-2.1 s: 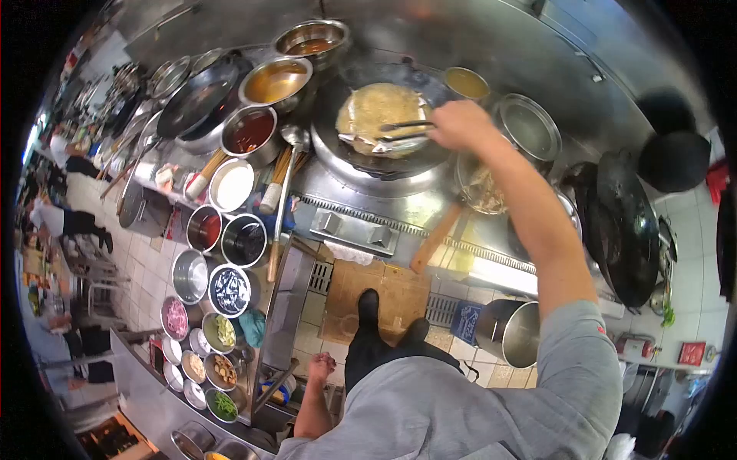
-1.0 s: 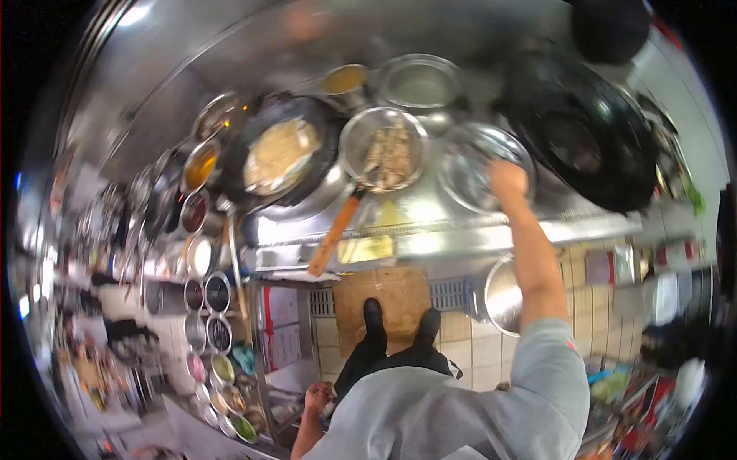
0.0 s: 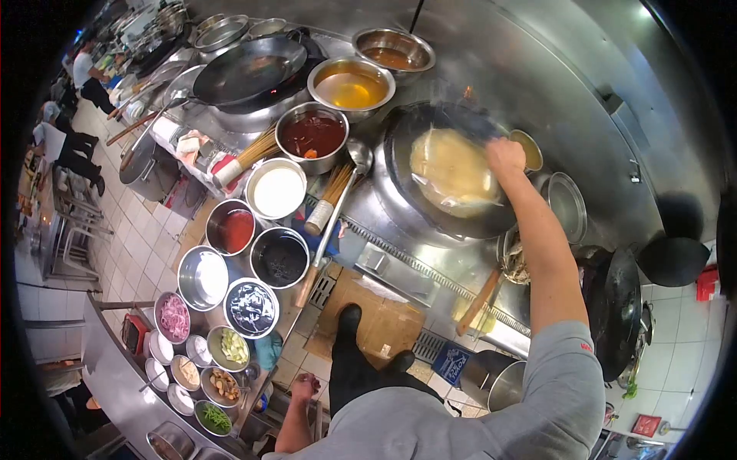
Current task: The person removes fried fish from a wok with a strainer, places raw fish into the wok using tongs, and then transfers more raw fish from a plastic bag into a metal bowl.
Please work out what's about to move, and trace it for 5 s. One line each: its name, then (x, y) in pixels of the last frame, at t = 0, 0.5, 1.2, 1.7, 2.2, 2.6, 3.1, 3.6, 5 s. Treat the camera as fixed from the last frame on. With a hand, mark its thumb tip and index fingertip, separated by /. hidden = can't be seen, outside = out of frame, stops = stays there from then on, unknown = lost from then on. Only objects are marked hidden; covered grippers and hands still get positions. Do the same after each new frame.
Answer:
metal tongs: (476, 144) (516, 184) (488, 211) (573, 333) (571, 395) (569, 404) (574, 375) (577, 339) (593, 301)
left hand: (313, 378)/(315, 375) (321, 377)/(325, 380) (319, 368)/(321, 366) (343, 358)/(342, 360) (448, 349)/(442, 351) (421, 355)/(414, 355) (347, 379)/(343, 376) (380, 398)/(373, 397) (357, 403)/(359, 406)
right hand: (496, 152)/(497, 152) (535, 203)/(543, 199) (507, 232)/(511, 233) (560, 353)/(565, 349) (554, 401)/(549, 400) (550, 414)/(545, 409) (563, 393)/(559, 392) (576, 354)/(573, 356) (596, 329)/(596, 323)

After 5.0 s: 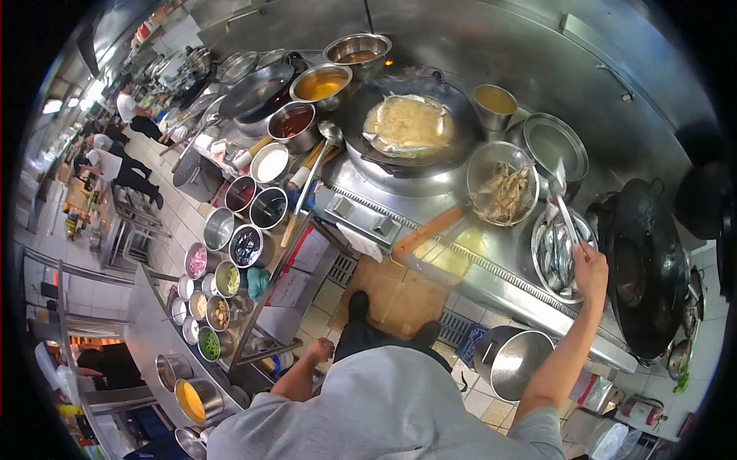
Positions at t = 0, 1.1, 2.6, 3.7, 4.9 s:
metal tongs: (564, 210) (337, 110) (326, 169) (335, 193) hidden
wire strainer with wooden handle: (502, 184) (502, 184) (502, 184) (502, 184) (536, 207)
fine mesh skimmer with metal handle: (502, 186) (502, 186) (502, 186) (502, 186) (536, 296)
batch of fried fish: (503, 193) (503, 193) (503, 193) (503, 193) (534, 219)
small silver raw fish: (558, 175) (333, 107) hidden hidden hidden
left hand: (331, 347)/(333, 352) (288, 333)/(292, 335) (298, 310)/(303, 312) (332, 270)/(338, 274) (390, 265)/(406, 278)
right hand: (578, 247)/(582, 244) (342, 118)/(354, 114) (332, 193)/(348, 197) (397, 276)/(396, 282) (404, 362)/(406, 357)

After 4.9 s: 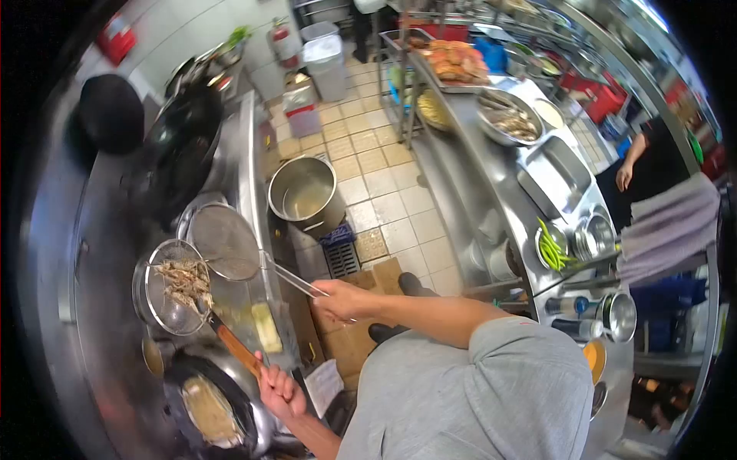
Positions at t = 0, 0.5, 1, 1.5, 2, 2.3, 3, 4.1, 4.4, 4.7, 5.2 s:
wire strainer with wooden handle: (179, 287) (360, 94) (496, 77) (523, 84) (527, 85) (526, 82) (521, 82) (515, 65) (513, 63) stops
fine mesh skimmer with metal handle: (223, 242) (464, 101) (558, 116) (558, 114) (552, 114) (552, 116) (552, 115) (552, 103) (554, 103) (567, 107) (569, 105)
batch of fried fish: (185, 283) (378, 95) (509, 88) (519, 93) (520, 104) (520, 105) (516, 112) (506, 111) stops
left hand: (260, 371)/(259, 354) (392, 243)/(391, 224) (477, 135)/(475, 131) (434, 94)/(440, 92) (425, 82)/(430, 82) (425, 80)/(432, 81) (418, 66)/(426, 67) stops
right hand: (317, 300)/(315, 301) (497, 211)/(490, 204) (550, 189)/(547, 185) (520, 159)/(524, 162) (500, 142)/(508, 149) (499, 144)/(507, 151) (500, 146)/(507, 153) (510, 156)/(521, 156) (510, 157)/(521, 155) (516, 160)/(525, 162) (523, 152)/(529, 157)

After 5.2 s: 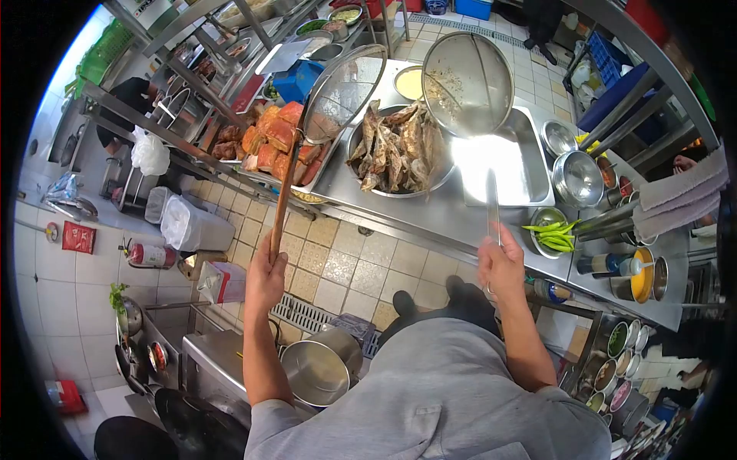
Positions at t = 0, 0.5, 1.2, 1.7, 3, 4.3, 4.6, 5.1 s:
wire strainer with wooden handle: (344, 94) (304, 89) outside outside outside stops
fine mesh skimmer with metal handle: (468, 85) (437, 65) (243, 358) outside outside outside outside outside
left hand: (283, 256)/(274, 234) (306, 291)/(290, 269) outside outside outside outside outside outside
right hand: (487, 240)/(488, 222) (501, 212)/(487, 193) (435, 364)/(411, 365) outside outside outside outside (415, 456)/(422, 448)

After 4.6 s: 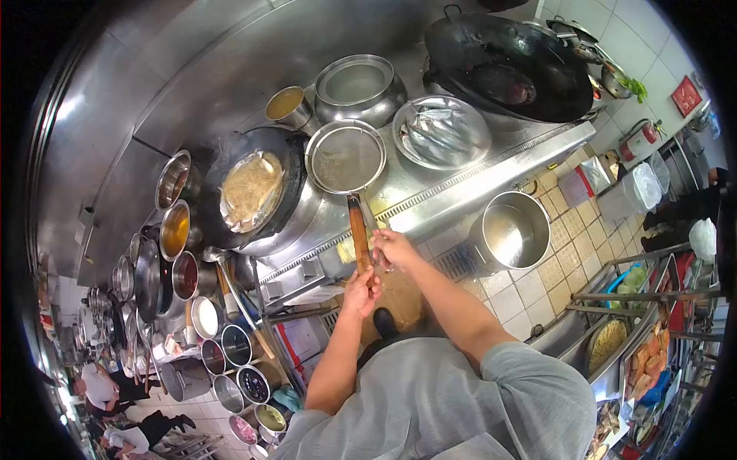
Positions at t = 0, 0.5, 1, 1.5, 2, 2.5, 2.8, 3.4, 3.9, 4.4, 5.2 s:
metal tongs: (258, 287) (258, 287) (258, 287) (258, 287) (253, 277) (245, 277) (236, 294) (314, 257) (451, 141) (448, 134) (303, 138)
left hand: (368, 267)/(372, 268) (336, 296)/(348, 297) (309, 300)/(302, 303) (295, 312)/(306, 311) (251, 293)/(258, 295) (244, 307)/(245, 305) (237, 320)/(239, 320) (306, 313)/(323, 319) (326, 346)/(329, 347) (362, 371)/(361, 374) (341, 376)/(344, 377)
right hand: (373, 239)/(372, 238) (396, 269)/(398, 281) (466, 345)/(469, 341) (436, 341)/(437, 339) (424, 329)/(425, 327) (371, 312)/(374, 305) (324, 328)/(329, 325) (293, 288)/(293, 271) (482, 155)/(490, 146) (488, 143)/(490, 141) (315, 145)/(322, 141)

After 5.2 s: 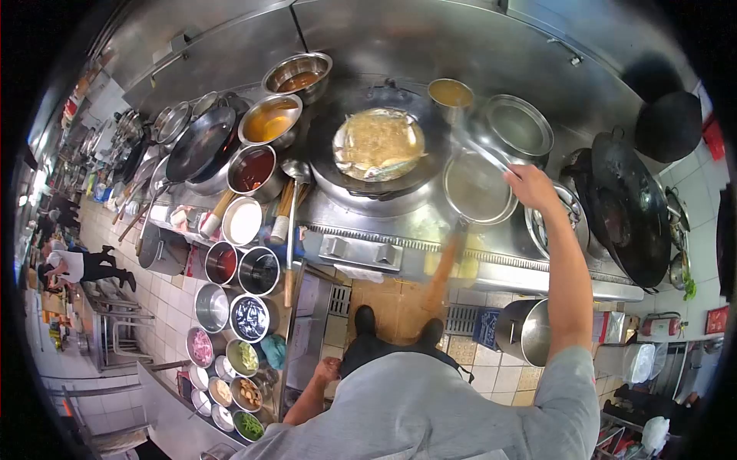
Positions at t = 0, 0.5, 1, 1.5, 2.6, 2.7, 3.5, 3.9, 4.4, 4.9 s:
metal tongs: (484, 151) (431, 131) (425, 136) (419, 142) (359, 160) (354, 160) (415, 127) (420, 139) (418, 148) (378, 168)
left hand: (340, 361)/(340, 363) (318, 376)/(321, 377) (317, 363)/(321, 364) (324, 368)/(324, 370) (322, 365)/(325, 365) (322, 364)/(324, 364) (321, 367)/(324, 366) (317, 364)/(322, 363) (321, 365)/(325, 366) (324, 359)/(326, 358)
right hand: (508, 176)/(509, 174) (446, 136)/(458, 133) (438, 143)/(443, 139) (438, 140)/(437, 133) (370, 158)/(375, 153) (365, 159)/(368, 156) (427, 134)/(438, 130) (435, 147)/(440, 142) (432, 148)/(432, 141) (395, 167)/(402, 163)

